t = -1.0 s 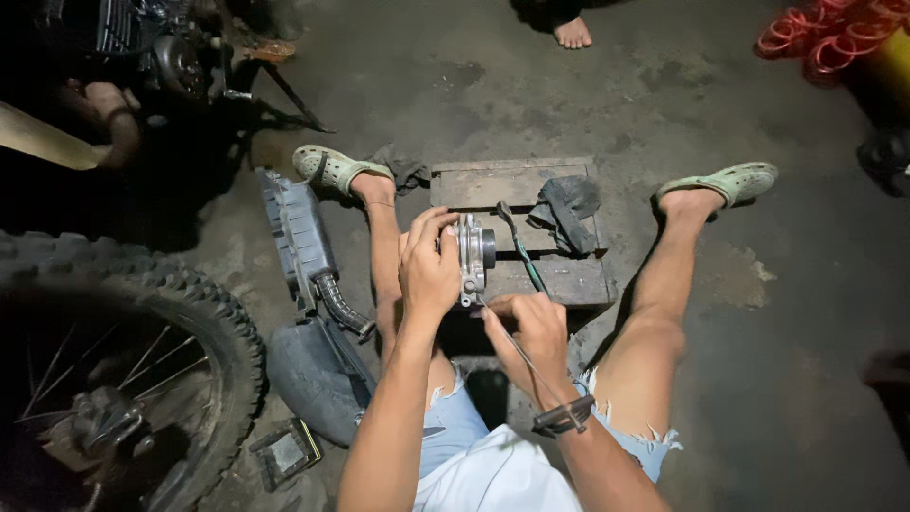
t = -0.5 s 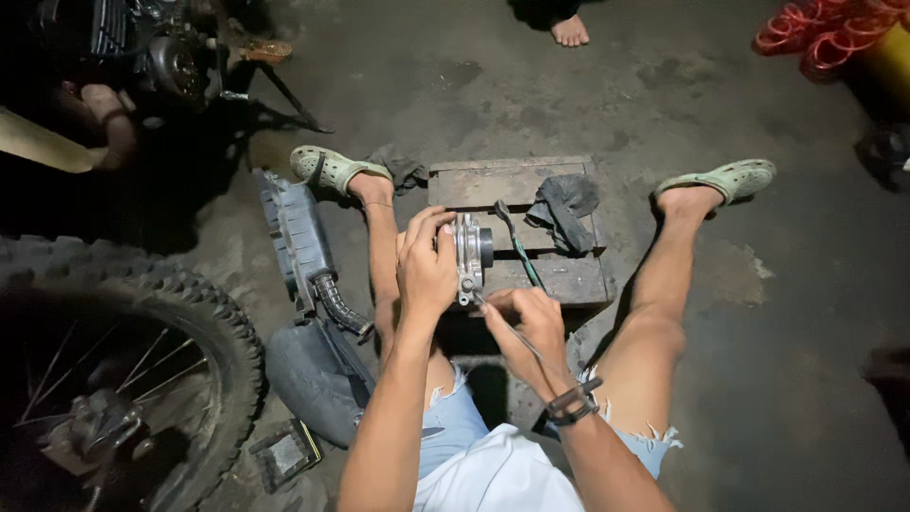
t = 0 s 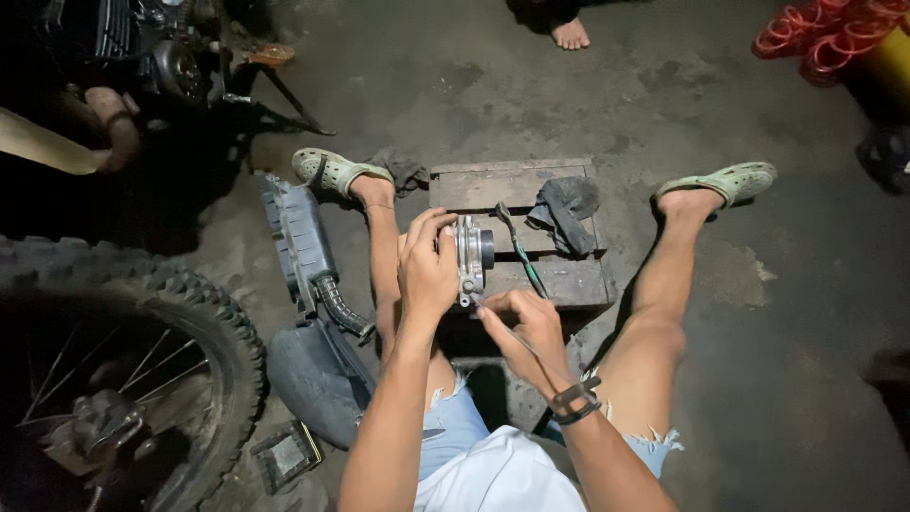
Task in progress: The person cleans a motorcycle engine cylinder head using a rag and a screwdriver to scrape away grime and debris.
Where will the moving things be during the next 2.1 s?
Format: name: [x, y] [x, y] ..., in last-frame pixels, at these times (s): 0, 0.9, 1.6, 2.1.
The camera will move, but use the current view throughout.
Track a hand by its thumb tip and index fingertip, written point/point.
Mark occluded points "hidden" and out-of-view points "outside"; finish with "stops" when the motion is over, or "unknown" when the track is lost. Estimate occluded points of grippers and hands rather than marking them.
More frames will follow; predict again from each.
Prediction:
thin metal screwdriver: [526, 347] [538, 358] [532, 324] [529, 320]
right hand: [480, 309]/[486, 316] [489, 313]/[495, 321] [487, 281]/[491, 284] [486, 278]/[491, 285]

